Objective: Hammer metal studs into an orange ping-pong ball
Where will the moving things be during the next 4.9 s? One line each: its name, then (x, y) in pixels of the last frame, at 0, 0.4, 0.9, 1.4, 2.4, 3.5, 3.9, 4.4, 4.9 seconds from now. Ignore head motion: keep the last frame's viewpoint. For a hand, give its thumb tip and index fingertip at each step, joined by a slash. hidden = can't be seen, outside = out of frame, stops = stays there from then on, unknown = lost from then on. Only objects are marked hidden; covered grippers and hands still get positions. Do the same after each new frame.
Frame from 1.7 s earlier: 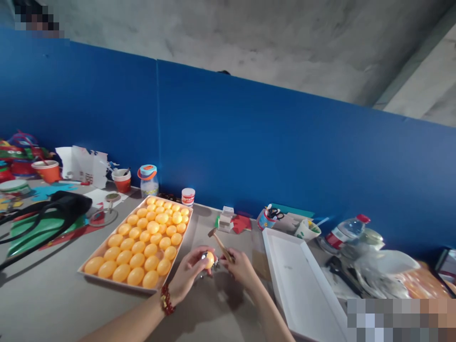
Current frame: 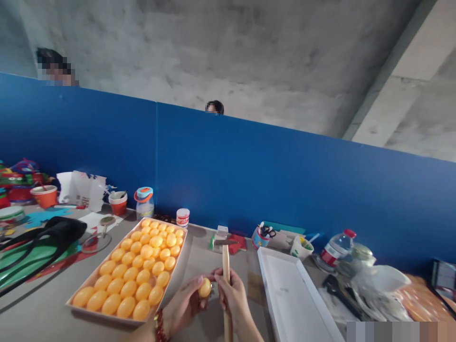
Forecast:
orange ping-pong ball with metal studs: (204, 288) (205, 285) (207, 278) (209, 275) (210, 296) (207, 300) (209, 303) (208, 303) (208, 299)
wooden-handled hammer: (227, 294) (227, 293) (228, 279) (230, 276) (232, 307) (233, 309) stops
left hand: (204, 276)/(212, 279) (204, 274)/(214, 275) (205, 267)/(215, 271) (208, 263)/(219, 267) (210, 290)/(219, 282) (207, 295)/(217, 285) (208, 298)/(219, 284) (208, 299)/(218, 285) (208, 299)/(215, 286)
right hand: (217, 272)/(216, 274) (217, 269)/(216, 271) (219, 263)/(217, 267) (223, 260)/(219, 263) (221, 277)/(220, 280) (222, 285)/(221, 288) stops

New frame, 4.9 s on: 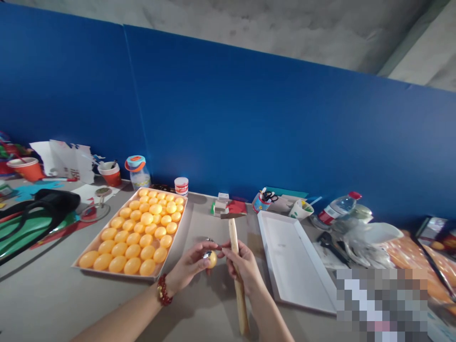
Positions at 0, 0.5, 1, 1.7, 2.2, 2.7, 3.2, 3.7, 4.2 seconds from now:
wooden-handled hammer: (237, 268) (232, 272) (232, 273) (232, 275) (230, 274) (230, 273) (229, 273) stops
right hand: (223, 248)/(225, 246) (220, 253)/(220, 254) (218, 255)/(219, 255) (218, 252)/(220, 257) stops

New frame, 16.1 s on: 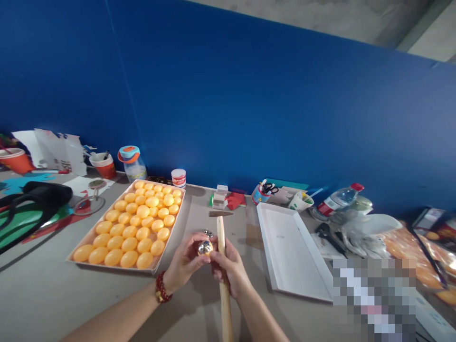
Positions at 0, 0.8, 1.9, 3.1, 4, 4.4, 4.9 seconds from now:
orange ping-pong ball with metal studs: (205, 250) (204, 250) (207, 249) (197, 242) (198, 246) stops
wooden-handled hammer: (223, 271) (223, 270) (223, 270) (254, 242) (241, 240) stops
left hand: (208, 257)/(208, 240) (207, 259)/(206, 241) (208, 258)/(212, 236) (206, 245)/(205, 238) stops
right hand: (212, 250)/(212, 242) (211, 252)/(211, 241) (211, 249)/(211, 242) (244, 234)/(243, 230) (235, 234)/(235, 233) (237, 235)/(235, 234) (239, 236)/(237, 235)

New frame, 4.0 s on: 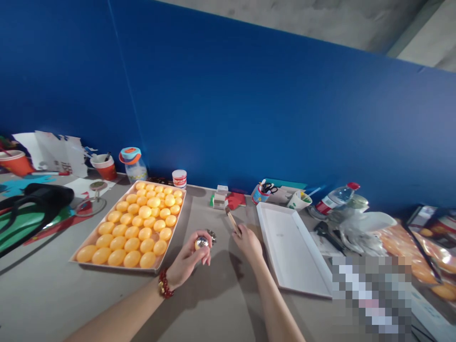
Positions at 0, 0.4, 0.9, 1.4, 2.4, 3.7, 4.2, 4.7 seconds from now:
wooden-handled hammer: (242, 239) (241, 238) (243, 238) (236, 251) (223, 259) (226, 265) stops
left hand: (208, 245)/(210, 240) (209, 245)/(209, 243) (206, 246)/(208, 238) (208, 244)/(207, 231) (208, 247)/(208, 234) (207, 247)/(205, 233) (208, 248)/(207, 233) (209, 247)/(212, 232)
right hand: (236, 233)/(236, 233) (237, 234)/(236, 234) (240, 235)/(238, 235) (224, 239)/(226, 236) (214, 243)/(218, 243) (214, 243)/(215, 246) stops

